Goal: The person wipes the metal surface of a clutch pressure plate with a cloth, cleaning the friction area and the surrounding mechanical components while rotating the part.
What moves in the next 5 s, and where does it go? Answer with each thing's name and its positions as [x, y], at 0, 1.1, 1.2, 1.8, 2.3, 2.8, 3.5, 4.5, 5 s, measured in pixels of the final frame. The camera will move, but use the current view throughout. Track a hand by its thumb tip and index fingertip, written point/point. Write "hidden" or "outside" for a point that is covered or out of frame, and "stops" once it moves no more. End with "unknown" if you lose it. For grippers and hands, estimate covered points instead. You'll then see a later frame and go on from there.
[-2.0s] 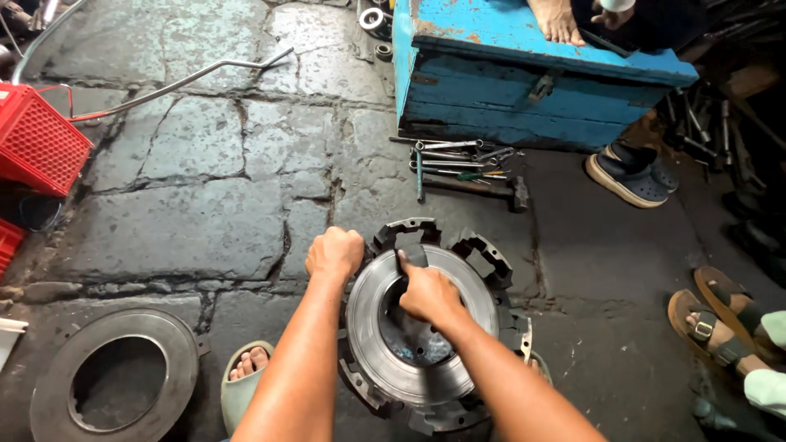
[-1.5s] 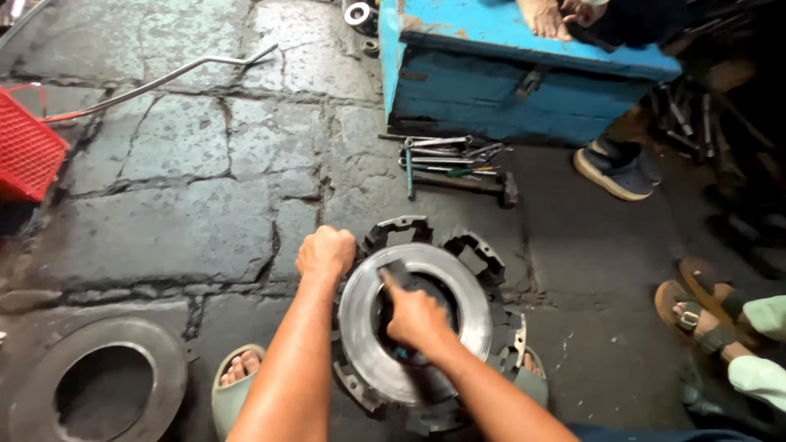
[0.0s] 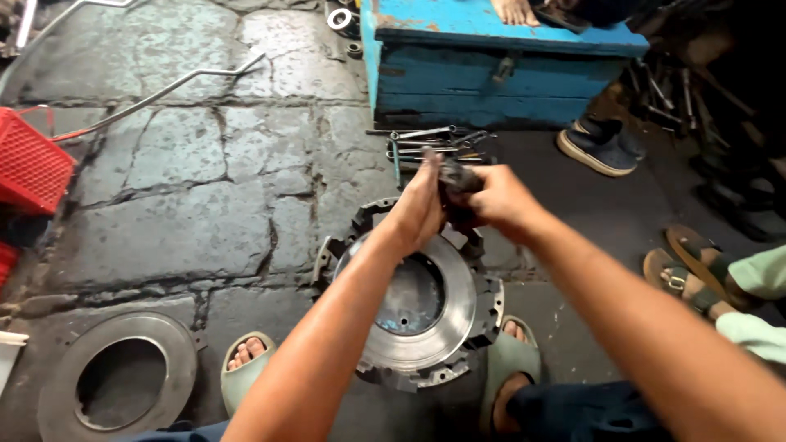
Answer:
small dark sandpaper piece: [445, 178] [437, 278] [436, 276] [437, 282] [429, 287] [431, 286] [407, 239] [450, 237] [431, 264]
dark crumpled rag: [462, 194] [553, 280] [548, 282] [567, 296] [587, 307] [589, 311] [584, 314] [607, 291] [558, 264]
left hand: [433, 146]/[472, 169] [448, 274]/[434, 267] [444, 275]/[424, 271] [441, 285]/[421, 266] [429, 301]/[426, 270] [419, 286]/[420, 282] [415, 244]/[409, 242] [444, 234]/[445, 235] [433, 265]/[427, 253]
right hand: [450, 198]/[440, 187] [529, 285]/[552, 293] [525, 287]/[548, 296] [553, 311]/[569, 311] [567, 319]/[582, 319] [568, 321]/[583, 320] [561, 322]/[577, 327] [582, 295]/[601, 300] [557, 268]/[536, 252]

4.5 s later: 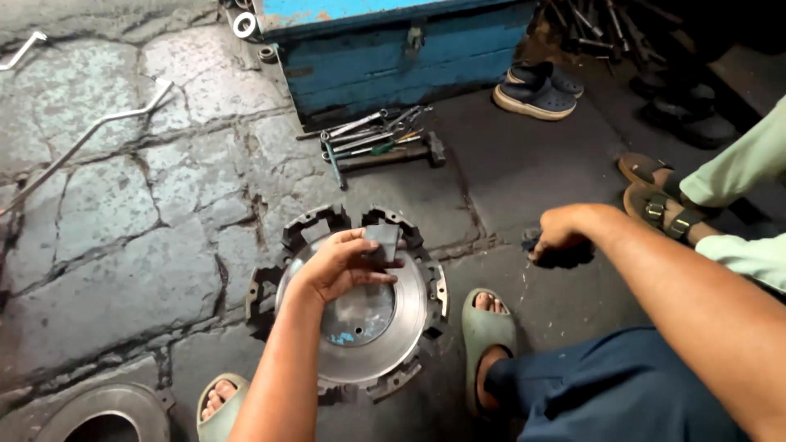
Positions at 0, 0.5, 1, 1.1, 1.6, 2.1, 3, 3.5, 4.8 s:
clutch pressure plate assembly: [350, 307] [350, 307] [350, 307] [350, 307] [350, 307] [350, 307] [354, 289] [356, 283] [332, 273]
small dark sandpaper piece: [382, 242] [385, 266] [394, 282] [393, 281] [393, 282] [394, 283] [399, 290] [410, 266] [384, 262]
dark crumpled rag: [559, 253] [487, 245] [475, 282] [463, 262] [456, 293] [476, 282] [446, 264] [449, 264] [426, 268]
left hand: [374, 240]/[376, 240] [386, 268]/[381, 256] [394, 280]/[381, 272] [393, 279]/[381, 273] [393, 277]/[383, 274] [395, 281]/[383, 276] [399, 283]/[386, 276] [421, 272]/[390, 260] [396, 263]/[370, 257]
right hand: [537, 263]/[555, 264] [486, 250]/[466, 237] [461, 251]/[470, 267] [456, 245]/[469, 244] [458, 290]/[455, 281] [476, 282]/[469, 264] [445, 273]/[442, 247] [449, 272]/[446, 250] [433, 266]/[422, 244]

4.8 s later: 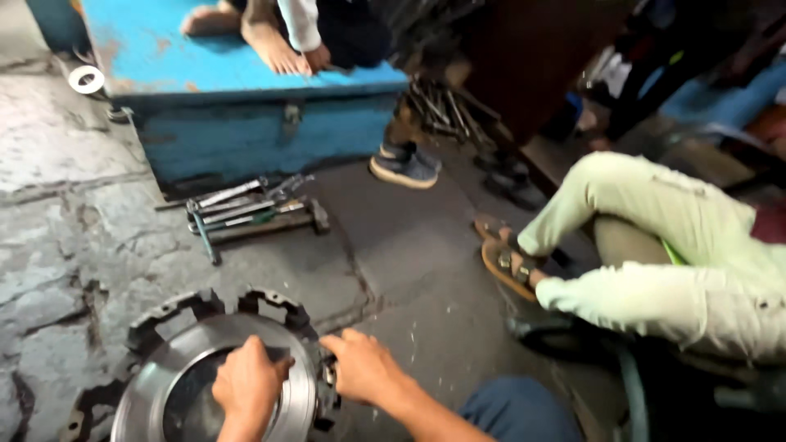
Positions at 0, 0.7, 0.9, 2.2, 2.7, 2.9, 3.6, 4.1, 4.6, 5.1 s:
clutch pressure plate assembly: [209, 390] [229, 416] [233, 414] [229, 420] [243, 426] [249, 427] [238, 413] stops
small dark sandpaper piece: [279, 361] [302, 375] [310, 400] [315, 393] hidden hidden hidden [312, 358] stops
dark crumpled rag: [328, 366] [342, 366] [345, 360] [354, 391] [370, 406] [373, 408] [365, 393] [360, 389] stops
left hand: [294, 360]/[262, 357] [313, 370]/[272, 368] [317, 397]/[275, 397] [315, 390]/[296, 392] [327, 394]/[307, 390] [325, 374]/[304, 375] [319, 364]/[305, 369] [319, 394]/[310, 352] [318, 407]/[319, 368] [321, 392]/[316, 348]
right hand: [335, 363]/[323, 338] [348, 371]/[336, 342] [346, 371]/[340, 340] [341, 374]/[335, 341] [353, 386]/[354, 394] [357, 387]/[359, 397] [347, 370]/[347, 381] stops

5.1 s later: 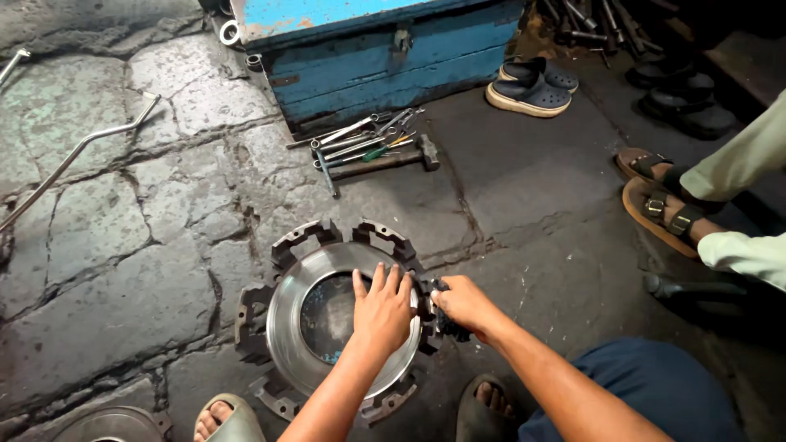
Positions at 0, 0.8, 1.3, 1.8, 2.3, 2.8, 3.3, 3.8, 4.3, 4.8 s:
small dark sandpaper piece: [403, 280] [400, 287] [397, 286] [389, 268] [391, 272] [386, 268] [390, 270] [391, 272] [391, 275] [393, 295]
dark crumpled rag: [448, 316] [449, 319] [444, 318] [447, 310] [445, 314] [446, 313] [450, 309] [353, 271] [263, 363] [243, 365]
left hand: [413, 312]/[407, 273] [411, 320]/[409, 284] [409, 300]/[410, 284] [387, 296]/[399, 252] [389, 294]/[396, 278] [383, 292]/[394, 269] [380, 298]/[400, 263] [359, 287]/[337, 237] [268, 284]/[263, 331] [226, 308]/[235, 346]
right hand: [434, 296]/[432, 305] [434, 298]/[433, 308] [434, 296]/[432, 305] [432, 289]/[432, 296] [432, 294]/[431, 303] [432, 289]/[430, 297] [435, 288]/[437, 290] [395, 224]/[326, 254] [379, 295]/[392, 271] [386, 327]/[401, 313]

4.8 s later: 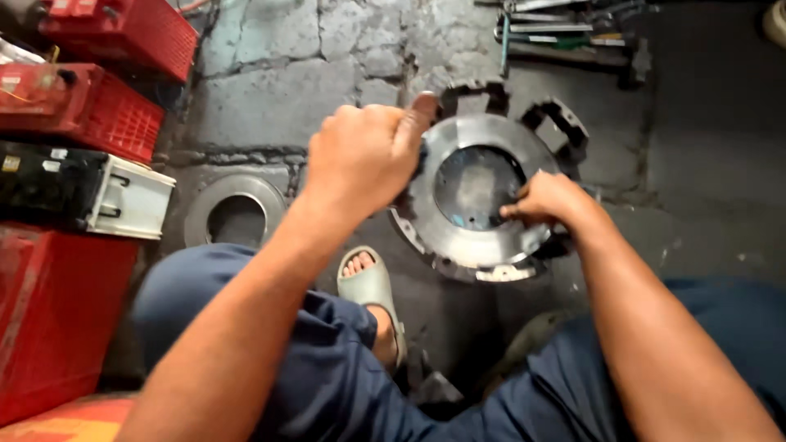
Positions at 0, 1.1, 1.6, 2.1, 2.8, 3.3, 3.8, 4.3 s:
clutch pressure plate assembly: [484, 187] [484, 187] [481, 195] [484, 198] [479, 204] stops
small dark sandpaper piece: [526, 192] [542, 181] [531, 176] [536, 166] [534, 189] [537, 183] [530, 188] [536, 184]
dark crumpled rag: [415, 160] [395, 110] hidden hidden hidden hidden hidden hidden
left hand: [432, 95]/[409, 144] [407, 115]/[387, 95] [400, 157]/[385, 154] [395, 167]/[381, 164] [452, 233]/[454, 232] [450, 224]/[450, 162] [450, 221]/[452, 159] [454, 236]/[453, 165]
right hand: [504, 216]/[523, 213] [509, 216]/[535, 194] [506, 211]/[529, 183] [509, 207]/[535, 167] [506, 210]/[538, 194] [510, 213]/[538, 181] [496, 217]/[534, 175] [504, 209]/[539, 182]

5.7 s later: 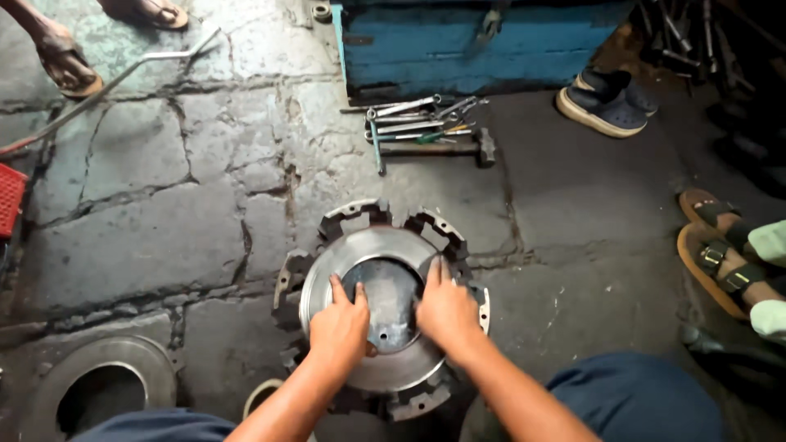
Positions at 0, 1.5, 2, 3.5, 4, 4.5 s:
small dark sandpaper piece: [434, 269] [432, 283] [434, 280] [432, 279] [435, 280] [429, 284]
right hand: [415, 312]/[439, 265] [403, 314]/[432, 284] [392, 319]/[419, 278] [396, 320]/[432, 267] [399, 322]/[440, 278] [402, 322]/[435, 277]

